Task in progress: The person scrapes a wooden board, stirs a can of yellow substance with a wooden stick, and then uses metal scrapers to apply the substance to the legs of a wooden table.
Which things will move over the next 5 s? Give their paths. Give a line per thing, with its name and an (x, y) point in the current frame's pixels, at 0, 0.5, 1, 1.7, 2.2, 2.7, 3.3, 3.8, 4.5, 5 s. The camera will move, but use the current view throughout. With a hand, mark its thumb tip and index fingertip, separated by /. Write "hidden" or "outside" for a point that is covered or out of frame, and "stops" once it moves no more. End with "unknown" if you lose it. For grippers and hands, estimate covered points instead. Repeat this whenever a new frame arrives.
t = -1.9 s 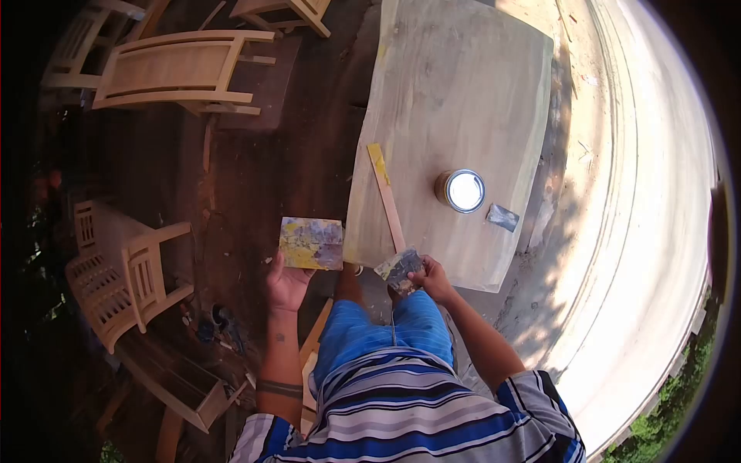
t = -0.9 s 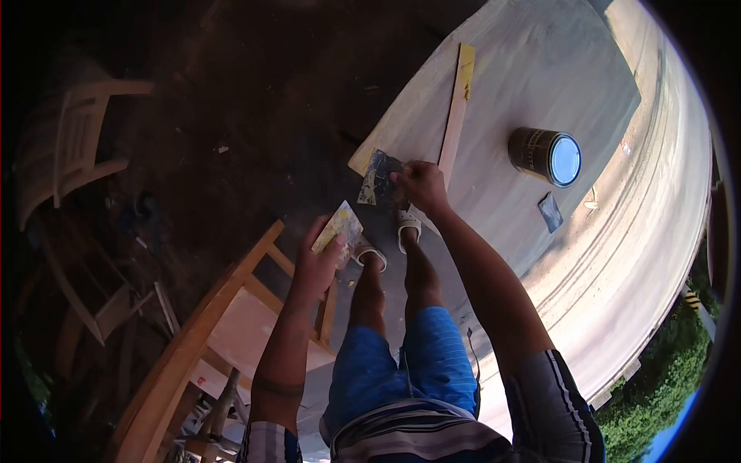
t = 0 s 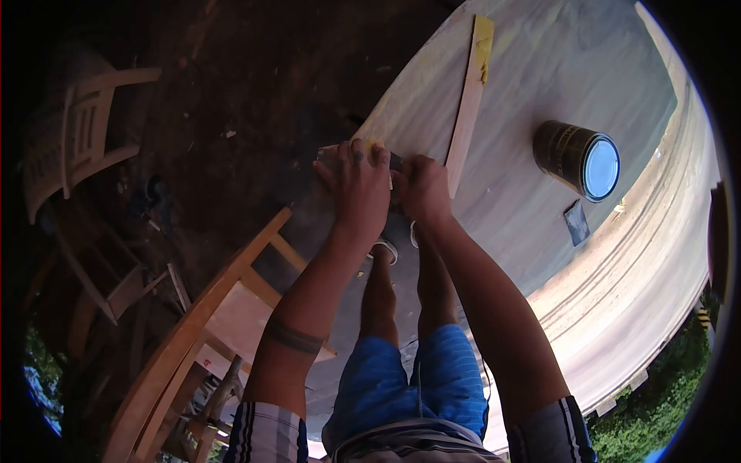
yellow-stained rectangular scraper: (351, 166) (350, 165) (350, 166) (351, 204) (354, 207) (353, 205) (357, 214) (366, 208) stops
left hand: (377, 173)/(374, 150) (375, 172)/(373, 152) (375, 171)/(373, 149) (375, 208)/(375, 187) (377, 208)/(376, 188) (375, 207)/(378, 186) (379, 216)/(382, 195) (390, 207)/(391, 185) stops
right hand: (392, 177)/(408, 175) (393, 173)/(410, 174) (394, 173)/(410, 171) (408, 161)/(424, 159) (408, 162)/(424, 159) (408, 161)/(424, 161) (410, 172)/(424, 166) stops

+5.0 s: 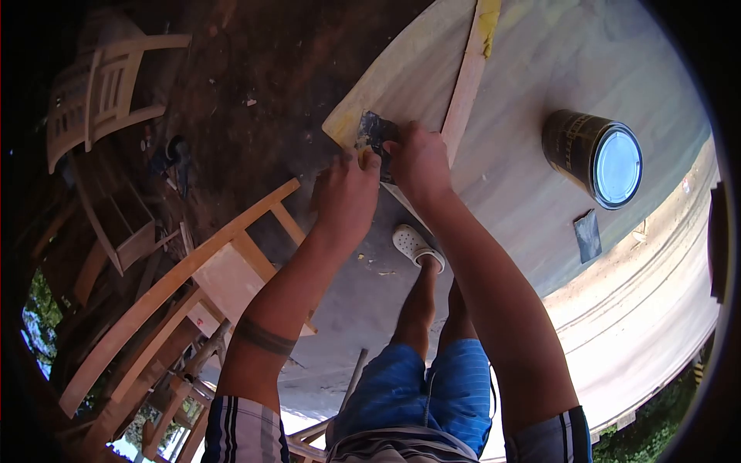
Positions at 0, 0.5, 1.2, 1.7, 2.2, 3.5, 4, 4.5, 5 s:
yellow-stained rectangular scraper: (340, 178) (344, 177) (347, 177) (350, 167) (341, 181) (346, 183) (341, 236) (341, 214) (352, 200)
dark metal putty scraper: (377, 137) (378, 135) (379, 135) (382, 135) (381, 135) (390, 146) (379, 164) (392, 168) (411, 168)
left hand: (366, 175)/(365, 154) (368, 174)/(367, 153) (365, 173)/(366, 151) (372, 163)/(373, 140) (365, 179)/(367, 151) (387, 182)/(384, 156) (371, 240)/(373, 219) (364, 216)/(361, 189) (384, 202)/(381, 178)
right hand: (389, 143)/(407, 141) (392, 144)/(409, 145) (392, 144)/(408, 143) (390, 150)/(408, 149) (391, 148)/(409, 144) (399, 156)/(414, 161) (398, 159)/(415, 158) (403, 172)/(425, 184) (408, 182)/(426, 198)

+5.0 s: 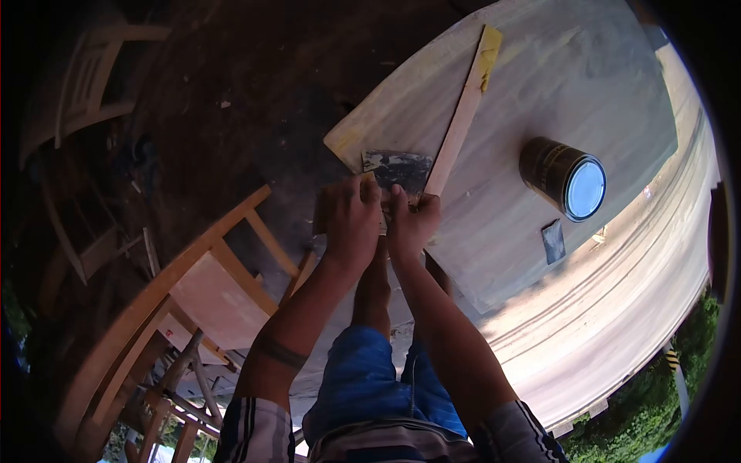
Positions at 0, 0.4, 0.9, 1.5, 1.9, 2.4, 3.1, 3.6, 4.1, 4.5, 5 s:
left hand: (373, 205)/(371, 182) (370, 209)/(372, 185) (375, 205)/(375, 186) (378, 200)/(378, 183) (378, 202)/(378, 185) (374, 198)/(375, 176) (378, 193)/(375, 178) (377, 192)/(374, 172) (371, 189)/(371, 170) (372, 201)/(373, 179) (379, 200)/(378, 183)

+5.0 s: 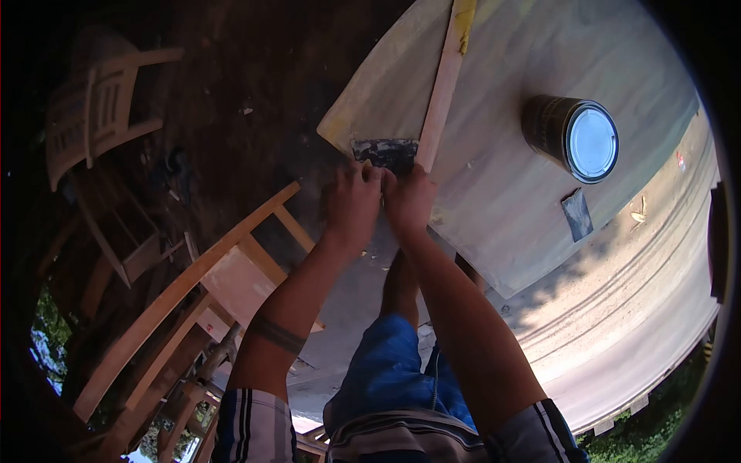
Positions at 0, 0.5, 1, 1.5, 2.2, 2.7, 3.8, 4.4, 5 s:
yellow-stained rectangular scraper: (345, 191) (344, 190) (343, 187) (337, 186) (340, 171) (338, 180) (313, 236) (332, 203) (329, 197)
left hand: (372, 180)/(369, 164) (371, 176)/(368, 159) (369, 178)/(368, 161) (368, 176)/(368, 160) (372, 173)/(370, 158) (374, 174)/(371, 157) (314, 242)/(323, 223) (332, 214)/(338, 190) (333, 204)/(334, 184)
right hand: (385, 171)/(407, 173) (382, 170)/(406, 171) (384, 171)/(407, 173) (383, 171)/(406, 174) (383, 174)/(406, 175) (384, 179)/(406, 180) (392, 180)/(406, 171) (380, 197)/(378, 170) (397, 198)/(400, 163)

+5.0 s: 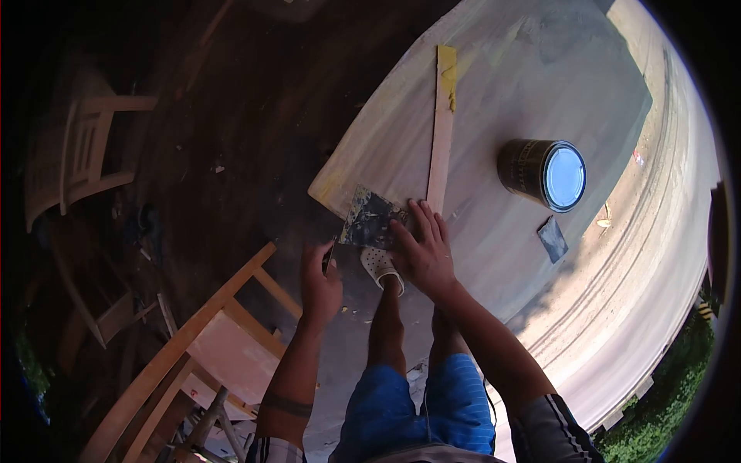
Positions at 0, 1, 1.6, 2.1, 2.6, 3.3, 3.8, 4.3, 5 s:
yellow-stained rectangular scraper: (328, 257) (334, 255) (337, 251) (348, 229) (351, 210) (353, 235) (334, 253) (338, 232) (336, 229)
dark metal putty scraper: (373, 220) (376, 214) (374, 211) (379, 209) (383, 211) (378, 208) stops
left hand: (332, 264)/(332, 244) (361, 253)/(361, 232) (367, 243)/(364, 224) (375, 220)/(371, 200) (374, 207)/(369, 185) (381, 227)/(377, 209) (335, 264)/(335, 234) (368, 231)/(361, 210) (358, 225)/(354, 204)
right hand: (394, 252)/(396, 220) (385, 246)/(389, 223) (386, 245)/(389, 223) (389, 247)/(391, 226) (389, 246)/(391, 226) (388, 247)/(390, 225) (386, 248)/(394, 219) (383, 248)/(383, 225) (382, 247)/(382, 227)

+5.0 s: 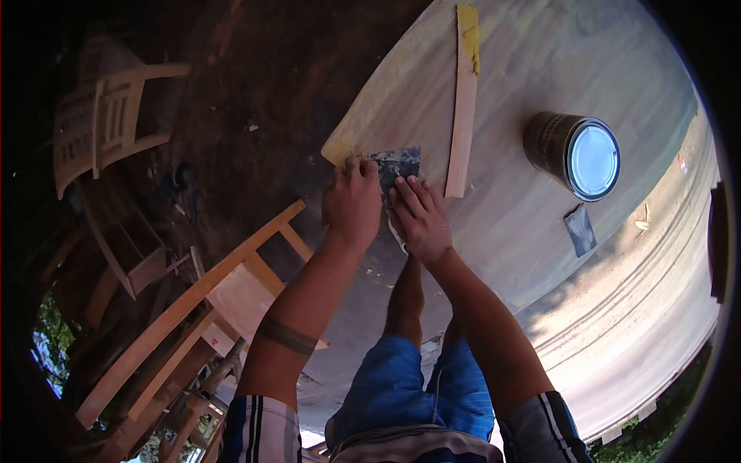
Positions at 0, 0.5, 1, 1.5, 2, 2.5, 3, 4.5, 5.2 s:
yellow-stained rectangular scraper: (344, 191) (340, 190) (353, 192) (338, 188) (349, 206) (362, 195) (369, 194) (369, 203) (288, 259)
dark metal putty scraper: (395, 169) (393, 169) (394, 166) (391, 171) (398, 180) (406, 178) (407, 176) (405, 177) (385, 217)
left hand: (368, 188)/(364, 166) (362, 188)/(356, 166) (381, 185)/(373, 164) (351, 192)/(360, 161) (367, 220)/(373, 201) (383, 210)/(389, 193) (392, 209)/(397, 191) (391, 203)/(398, 184) (291, 265)/(289, 247)
right hand: (392, 213)/(394, 191) (392, 212)/(394, 192) (396, 215)/(394, 193) (389, 217)/(397, 195) (407, 226)/(401, 200) (418, 229)/(404, 205) (419, 233)/(405, 206) (418, 229)/(406, 205) (405, 232)/(411, 220)

